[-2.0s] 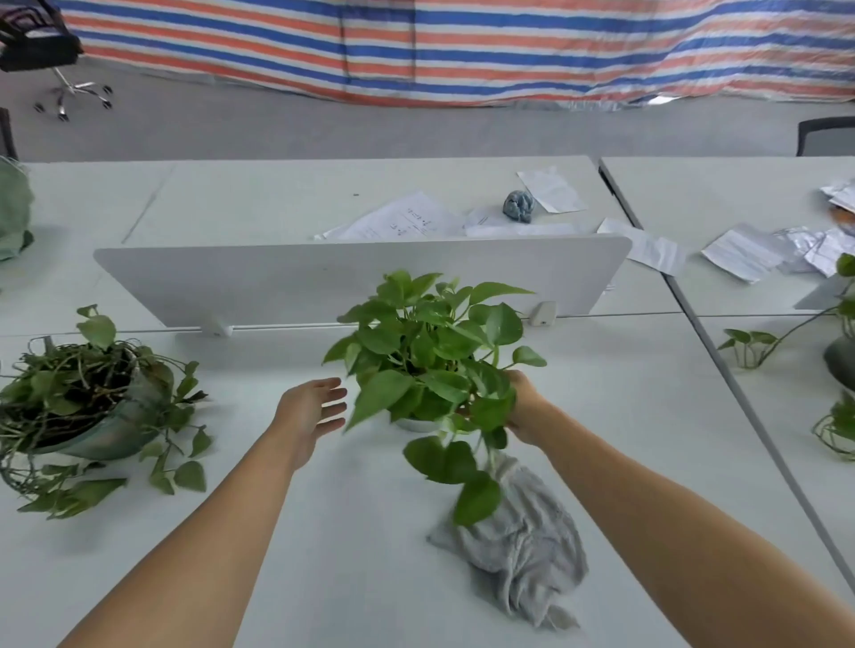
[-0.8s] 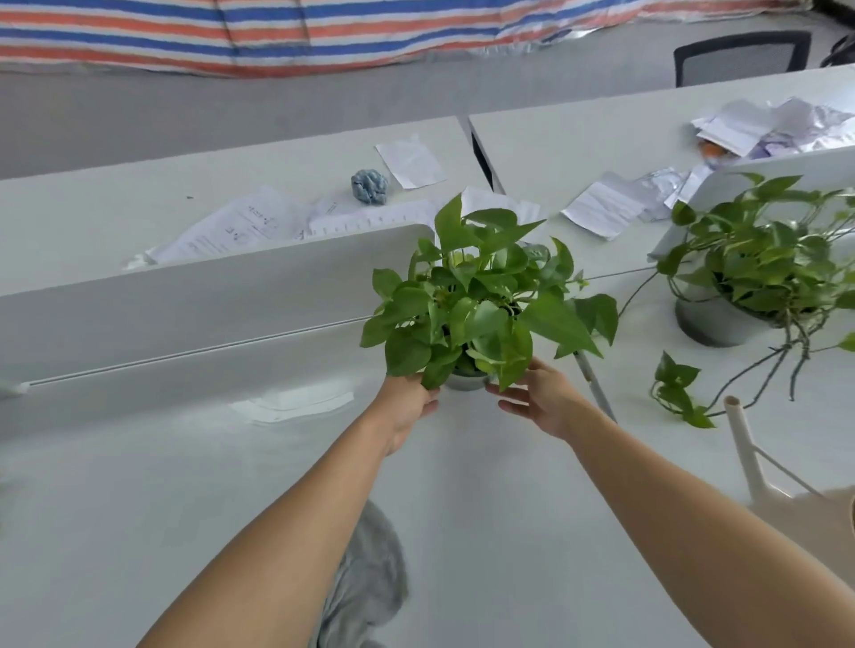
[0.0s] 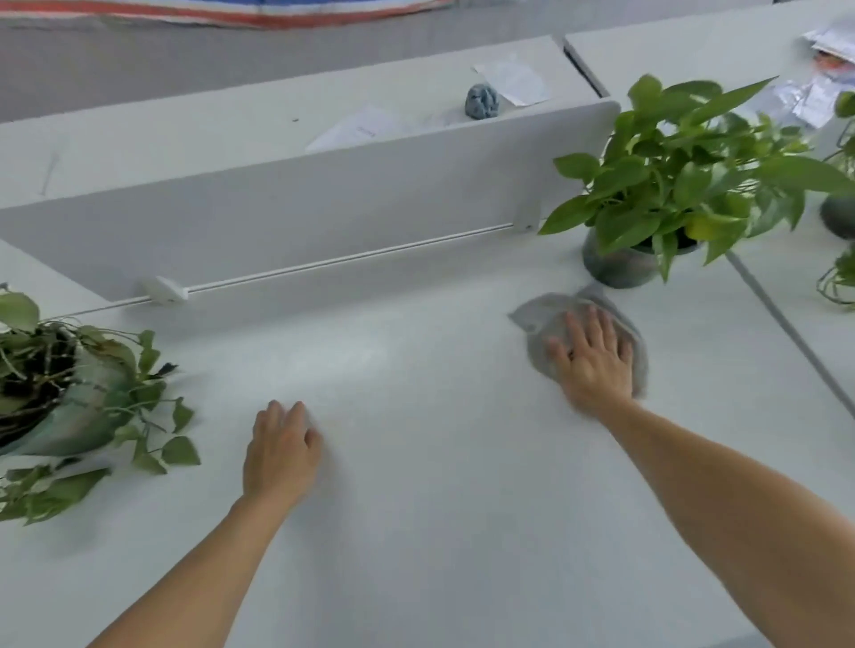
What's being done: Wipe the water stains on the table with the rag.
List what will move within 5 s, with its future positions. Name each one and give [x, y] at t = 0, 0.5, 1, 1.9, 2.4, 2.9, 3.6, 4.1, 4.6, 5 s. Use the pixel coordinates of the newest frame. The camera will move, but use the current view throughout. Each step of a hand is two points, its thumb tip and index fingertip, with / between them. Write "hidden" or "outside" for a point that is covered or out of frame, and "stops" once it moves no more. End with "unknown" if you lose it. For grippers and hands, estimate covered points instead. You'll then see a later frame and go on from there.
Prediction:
gray rag: [584, 341] [551, 294] [504, 269] [384, 288] [424, 378] [358, 467] [560, 376] [496, 302] [698, 306] [673, 462]
left hand: [304, 430]/[301, 430] [278, 390]/[255, 367] [280, 391]/[257, 370] [281, 387]/[257, 367] [240, 452]/[224, 423] [216, 501]/[187, 460] [453, 421]/[417, 345] [455, 419]/[416, 328] [464, 417]/[450, 358] [524, 480]/[517, 461]
right hand: [552, 337]/[570, 310] [519, 295]/[542, 271] [457, 256]/[488, 238] [341, 298]/[350, 265] [393, 405]/[392, 364] [324, 528]/[330, 477] [518, 375]/[537, 335] [492, 310]/[494, 276] [664, 303]/[690, 281] [675, 516]/[662, 464]

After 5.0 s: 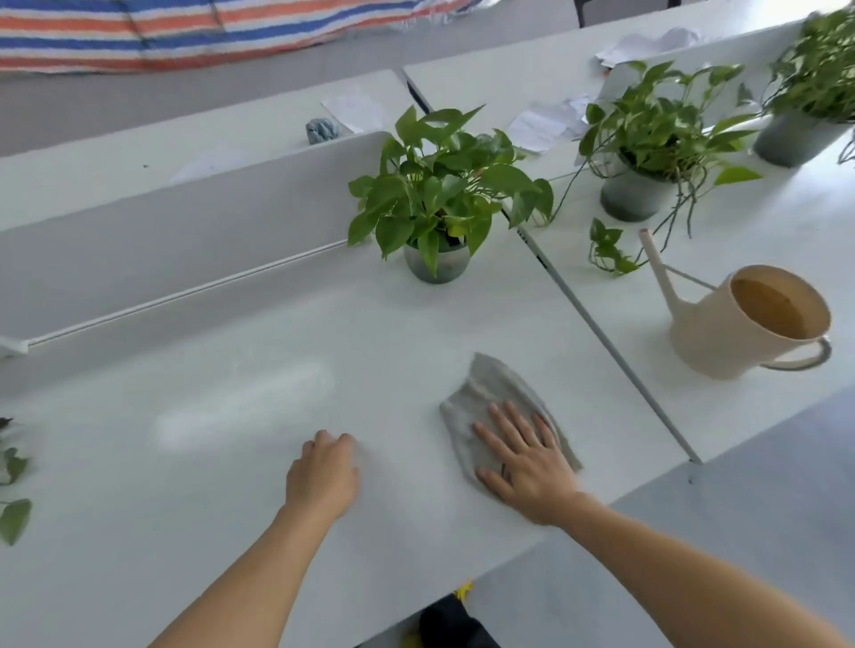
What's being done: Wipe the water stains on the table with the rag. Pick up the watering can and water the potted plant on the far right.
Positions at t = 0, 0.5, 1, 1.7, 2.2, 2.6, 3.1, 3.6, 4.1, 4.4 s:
gray rag: [505, 425] [569, 415] [519, 338] [526, 414] [563, 419] [509, 393] stops
beige watering can: [748, 325] [748, 325] [748, 325] [748, 325] [704, 330] [685, 340] [682, 333] [747, 230] [776, 174] [783, 195]
left hand: [348, 461]/[348, 447] [456, 488]/[432, 433] [500, 452]/[454, 376] [503, 452]/[493, 436] [655, 344]/[662, 365] [726, 286]/[732, 308] [747, 288]/[724, 288] [846, 164]/[815, 161] outside/[845, 97] outside/[848, 123]
right hand: [482, 468]/[480, 427] [546, 418]/[573, 377] [521, 324]/[527, 286] [586, 441]/[554, 407] [793, 304]/[767, 307] [812, 303]/[795, 308] [835, 299]/[816, 311] outside outside outside

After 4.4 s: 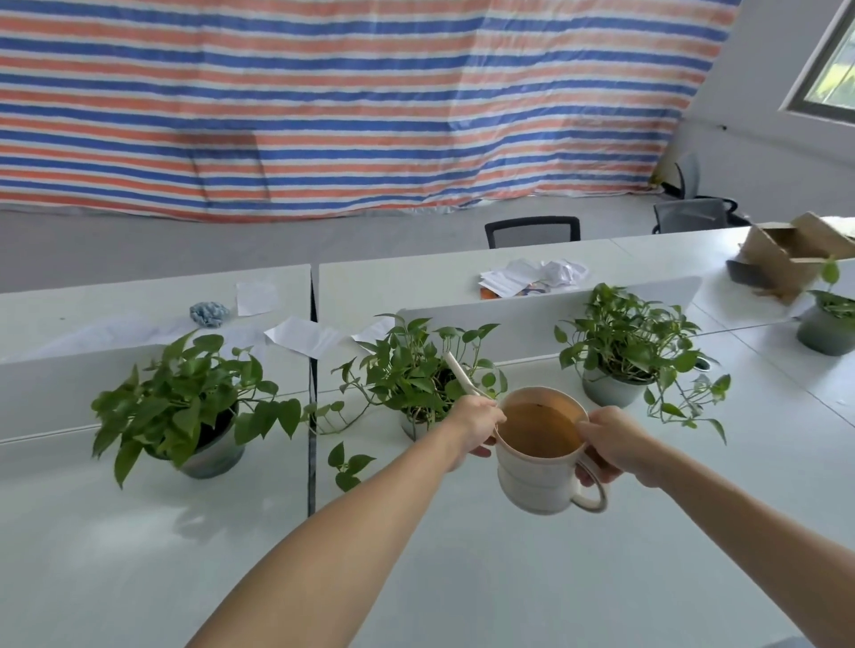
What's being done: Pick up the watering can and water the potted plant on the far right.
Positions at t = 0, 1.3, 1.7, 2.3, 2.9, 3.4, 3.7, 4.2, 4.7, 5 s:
beige watering can: [540, 449] [548, 429] [533, 426] [553, 438] [542, 435] [555, 435] [547, 417] [535, 435] [552, 436] [546, 418]
left hand: [500, 417]/[505, 412] [509, 398]/[511, 396] [491, 392]/[492, 392] [510, 407]/[511, 405] [492, 401]/[497, 401] [507, 404]/[512, 404] [500, 388]/[506, 387] [485, 403]/[489, 403] [505, 408]/[510, 409] [498, 390]/[506, 389]
right hand: [590, 436]/[582, 448] [595, 409]/[588, 424] [582, 410]/[575, 423] [601, 417]/[593, 435] [591, 418]/[583, 432] [604, 415]/[596, 430] [595, 400]/[588, 414] [582, 415]/[581, 433] [601, 416]/[596, 435] [596, 402]/[588, 413]

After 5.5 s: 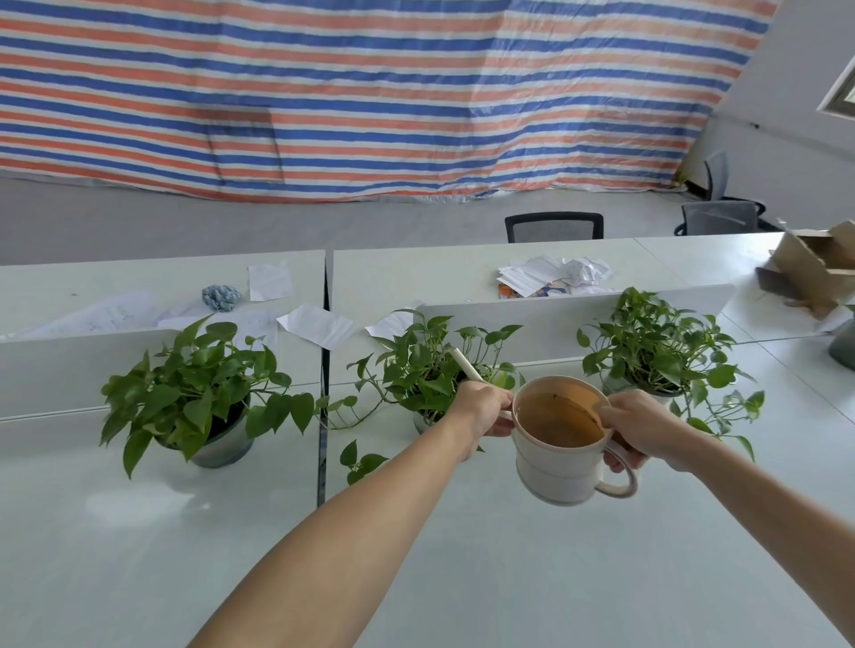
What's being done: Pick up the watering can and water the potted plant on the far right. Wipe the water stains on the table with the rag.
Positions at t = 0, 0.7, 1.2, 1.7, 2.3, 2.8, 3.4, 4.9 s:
beige watering can: [560, 438] [582, 444] [573, 436] [582, 471] [703, 532] [739, 526] [802, 528] [802, 528]
potted pothos with long trailing vines: [432, 371] [432, 371] [432, 371] [432, 371] [432, 371] [432, 371] [432, 371] [573, 382]
left hand: [506, 401]/[514, 400] [532, 411]/[538, 411] [516, 401]/[528, 400] [555, 446]/[567, 443] [748, 516]/[746, 508] [794, 508]/[796, 501] [543, 470]/[561, 488] [556, 400]/[564, 396]
right hand: [610, 418]/[605, 434] [637, 423]/[631, 441] [628, 418]/[624, 438] [650, 460]/[640, 480] [820, 525]/[820, 547] outside/[853, 529] [634, 465]/[621, 465] [630, 400]/[619, 403]

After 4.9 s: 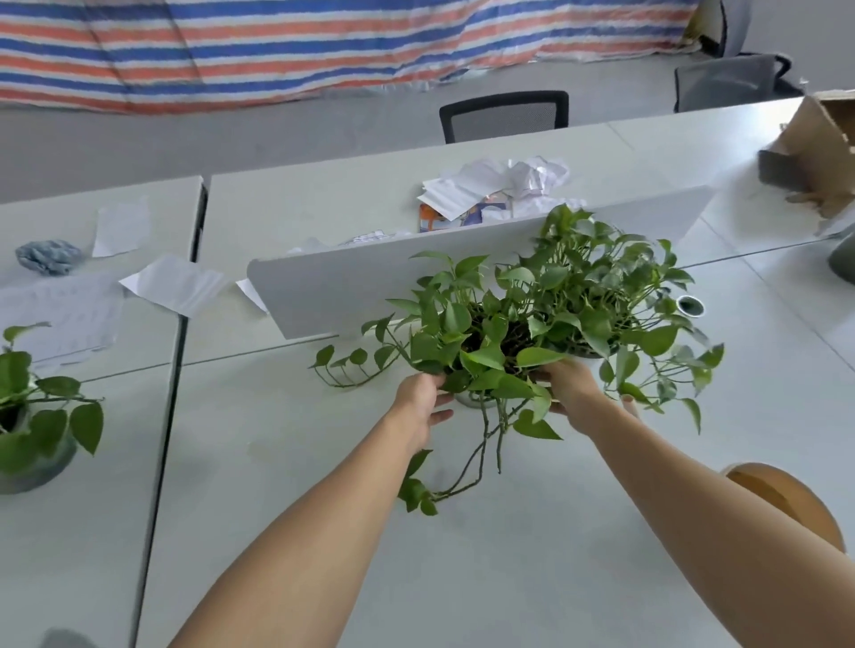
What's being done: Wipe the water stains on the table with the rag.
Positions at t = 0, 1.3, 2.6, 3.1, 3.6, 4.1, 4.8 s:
gray rag: [64, 640] [194, 615] [277, 485] [300, 481] [307, 555] [478, 584] [409, 503]
potted pothos with long trailing vines: [478, 345] [495, 336] stops
left hand: [438, 382]/[452, 374] outside [77, 529]/[70, 506] [77, 527]/[66, 503] [80, 529]/[70, 505] [213, 520]/[203, 482] [221, 521]/[208, 488]
right hand: [546, 368]/[530, 372] outside/[126, 624] [185, 504]/[199, 457] [215, 499]/[227, 452] [220, 594]/[241, 536] [415, 576]/[472, 531] [353, 496]/[384, 447]

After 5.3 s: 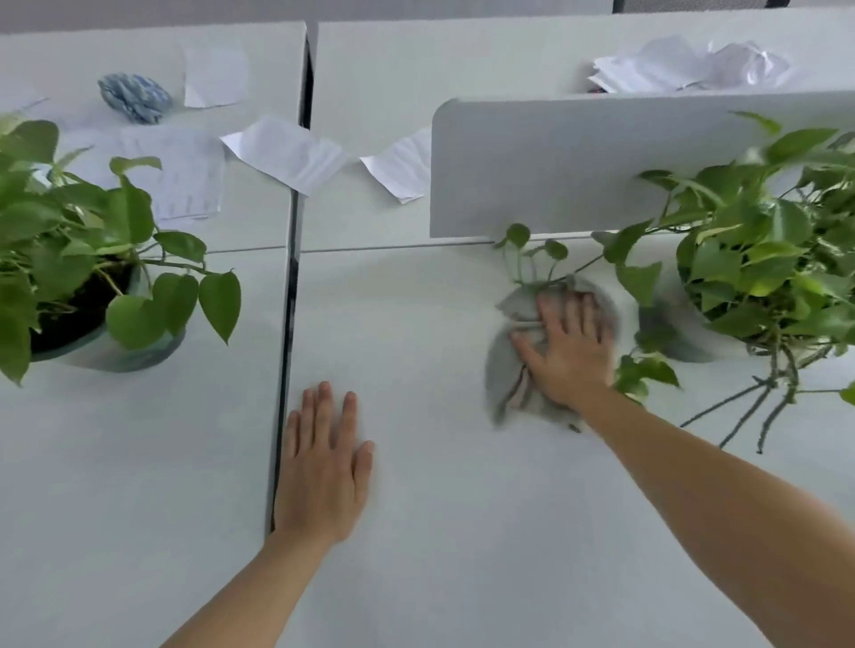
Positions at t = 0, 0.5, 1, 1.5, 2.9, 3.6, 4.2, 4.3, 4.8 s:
gray rag: [548, 350] [463, 344] [327, 300] [547, 308] [303, 312] [368, 598] [698, 635] [725, 580] [723, 442]
left hand: [362, 440]/[341, 396] [358, 441]/[339, 397] [353, 439]/[335, 396] [355, 435]/[337, 393] [184, 489]/[162, 456] [108, 639]/[131, 589] [466, 566]/[460, 495] [507, 550]/[491, 470] [574, 415]/[566, 423]
right hand: [517, 332]/[545, 293] [440, 347]/[437, 300] [289, 304]/[302, 262] [520, 295]/[558, 275] [252, 318]/[264, 278] [344, 633]/[335, 567] [649, 627]/[687, 557] [667, 559]/[711, 516] [786, 374]/[763, 365]

